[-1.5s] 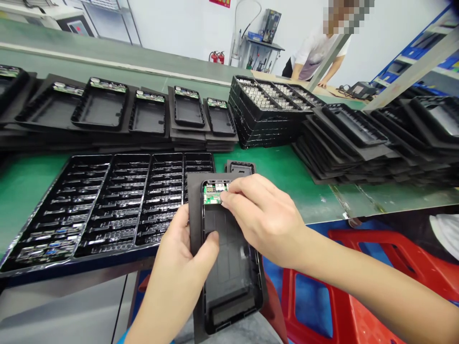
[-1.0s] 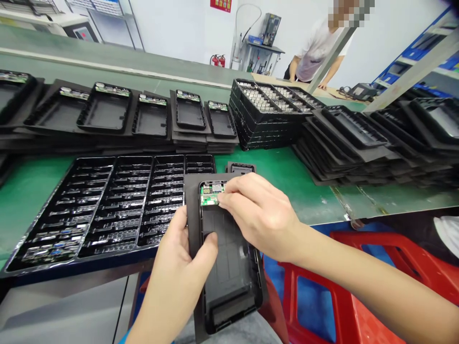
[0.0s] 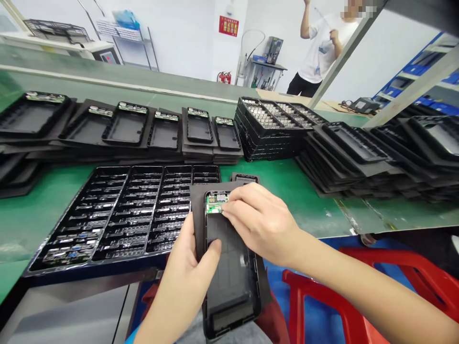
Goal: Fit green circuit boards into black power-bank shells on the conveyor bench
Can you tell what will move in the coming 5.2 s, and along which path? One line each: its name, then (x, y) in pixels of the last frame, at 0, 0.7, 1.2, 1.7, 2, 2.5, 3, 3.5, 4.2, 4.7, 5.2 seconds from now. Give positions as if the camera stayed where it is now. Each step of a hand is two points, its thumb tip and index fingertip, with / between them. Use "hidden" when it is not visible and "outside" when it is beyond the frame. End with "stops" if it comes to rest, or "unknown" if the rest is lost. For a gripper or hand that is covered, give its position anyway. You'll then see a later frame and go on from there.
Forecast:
black power-bank shell: (231, 260) (250, 209) (250, 207) (251, 248) (241, 271) (225, 283) (221, 281) (222, 285) (221, 286) (221, 283) hidden
green circuit board: (223, 204) (249, 178) (247, 180) (250, 200) (239, 218) (221, 225) (217, 225) (214, 222) (213, 222) stops
dark grey foam sheet: (227, 253) (245, 211) (245, 209) (243, 196) stops
left hand: (224, 233)/(211, 203) (246, 189)/(239, 176) (247, 188)/(241, 180) (243, 225)/(243, 202) (226, 230)/(226, 240) (196, 225)/(207, 244) (197, 232)/(221, 242) (199, 234)/(223, 240) (198, 233)/(215, 222) (198, 229)/(215, 228) unknown
right hand: (230, 208)/(225, 213) (252, 181)/(248, 183) (253, 182)/(249, 185) (259, 204)/(250, 205) (251, 229)/(241, 233) (231, 234)/(224, 240) (229, 231)/(221, 233) (223, 225)/(217, 229) (228, 231)/(215, 231) (230, 230)/(215, 230) (222, 225)/(216, 229)

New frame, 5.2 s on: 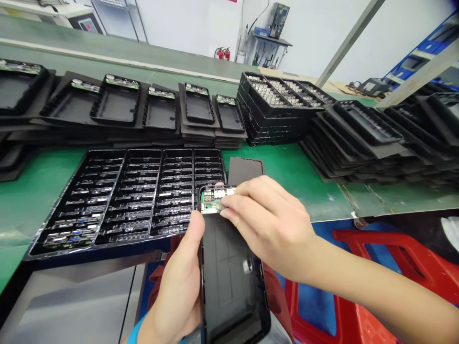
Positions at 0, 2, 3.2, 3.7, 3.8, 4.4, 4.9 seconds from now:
green circuit board: (220, 200) (223, 203) (227, 210) stops
right hand: (231, 205)/(224, 211) (229, 206)/(226, 205) (241, 211)/(243, 207) (246, 217)/(244, 199) (245, 216)/(243, 201) (244, 218)/(244, 192) (248, 217)/(247, 190)

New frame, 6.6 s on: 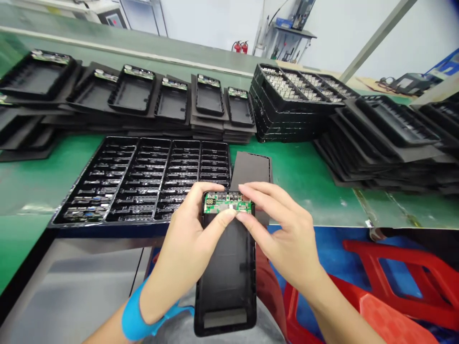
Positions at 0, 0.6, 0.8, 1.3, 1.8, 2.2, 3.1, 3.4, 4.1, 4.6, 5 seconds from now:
black power-bank shell: (227, 260) (225, 259) (225, 261) (228, 260) (223, 262) (226, 261) (219, 263) (215, 267) (220, 264) (217, 262) (219, 267)
green circuit board: (228, 204) (233, 207) (234, 208) (233, 206) (228, 205) (224, 201) (218, 207) (216, 210) stops
left hand: (231, 206)/(227, 191) (224, 210)/(226, 190) (224, 211)/(225, 191) (223, 209)/(221, 189) (199, 191)/(232, 219) (200, 189)/(231, 202) (201, 195)/(236, 200) (196, 201)/(231, 222) (217, 214)/(223, 195) (213, 213)/(217, 189) (214, 217)/(219, 195)
right hand: (243, 211)/(238, 188) (249, 215)/(241, 194) (250, 216)/(242, 196) (247, 216)/(244, 192) (242, 212)/(237, 190) (236, 209)/(233, 209) (237, 220)/(225, 214) (233, 214)/(222, 222) (229, 214)/(223, 222) (227, 217)/(219, 215) (228, 217)/(222, 219)

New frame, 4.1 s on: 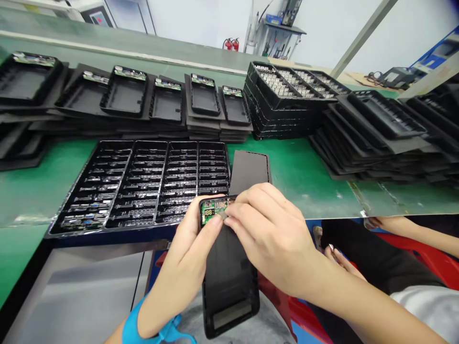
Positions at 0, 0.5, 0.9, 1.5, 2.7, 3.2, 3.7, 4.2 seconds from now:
black power-bank shell: (227, 263) (224, 261) (226, 266) (225, 260) (229, 260) (234, 266) (253, 284) (254, 285)
green circuit board: (221, 209) (218, 210) (219, 211) (221, 209) (216, 210) (222, 211) (238, 222) (237, 224)
left hand: (220, 213)/(225, 194) (216, 212)/(219, 189) (218, 217)/(222, 194) (213, 214)/(215, 195) (216, 212)/(209, 197) (225, 225)/(220, 191) (236, 235)/(249, 223) (240, 236)/(247, 223)
right hand: (232, 213)/(227, 221) (231, 216)/(223, 215) (232, 216)/(226, 218) (239, 217)/(248, 194) (239, 215)/(239, 192) (237, 216)/(234, 207) (251, 230)/(249, 217) (250, 233)/(250, 224)

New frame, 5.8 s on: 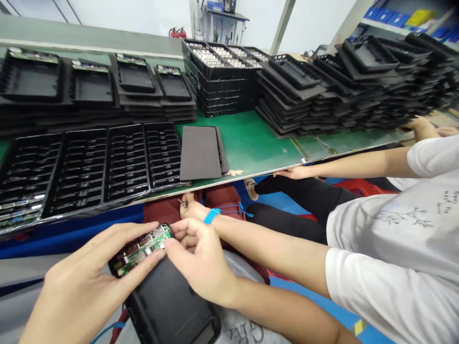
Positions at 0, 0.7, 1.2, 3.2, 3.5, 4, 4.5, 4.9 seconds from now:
black power-bank shell: (165, 296) outside outside (258, 264) (239, 285) (190, 324) (181, 266) (183, 256)
green circuit board: (142, 250) (128, 311) (201, 266) (250, 213) (228, 226) (176, 252) (169, 219) (169, 216)
right hand: (163, 245)/(166, 237) (155, 298)/(160, 288) (218, 270)/(222, 253) (264, 222)/(266, 211) (241, 233)/(246, 220) (198, 249)/(201, 237) (188, 217)/(190, 212) (188, 212)/(192, 211)

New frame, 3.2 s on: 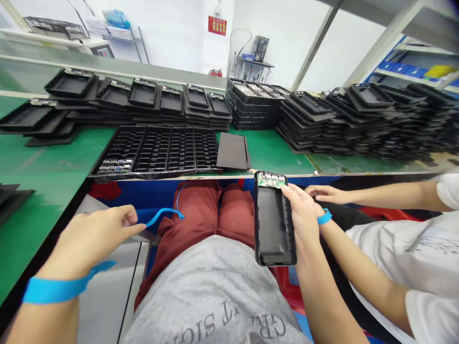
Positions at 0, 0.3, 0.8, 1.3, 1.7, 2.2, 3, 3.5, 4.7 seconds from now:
black power-bank shell: (273, 218) (259, 226) (233, 217) (229, 191) (229, 188) (228, 189) (230, 190) (228, 194) (218, 208)
green circuit board: (271, 181) (255, 186) (227, 183) (221, 169) (220, 169) (220, 170) (223, 170) (224, 172) (215, 174)
left hand: (147, 221)/(133, 224) (187, 209)/(186, 200) (230, 184)/(222, 173) (228, 170)/(218, 167) (229, 168)/(218, 167) (230, 168)/(218, 170) (231, 169)/(218, 159) (217, 173)/(213, 164) (202, 172)/(219, 182)
right hand: (281, 184)/(282, 183) (265, 187)/(267, 186) (241, 181)/(241, 179) (234, 168)/(234, 167) (232, 168)/(234, 168) (231, 170)/(233, 170) (233, 169)/(235, 171) (233, 170)/(234, 172) (222, 179)/(217, 174)

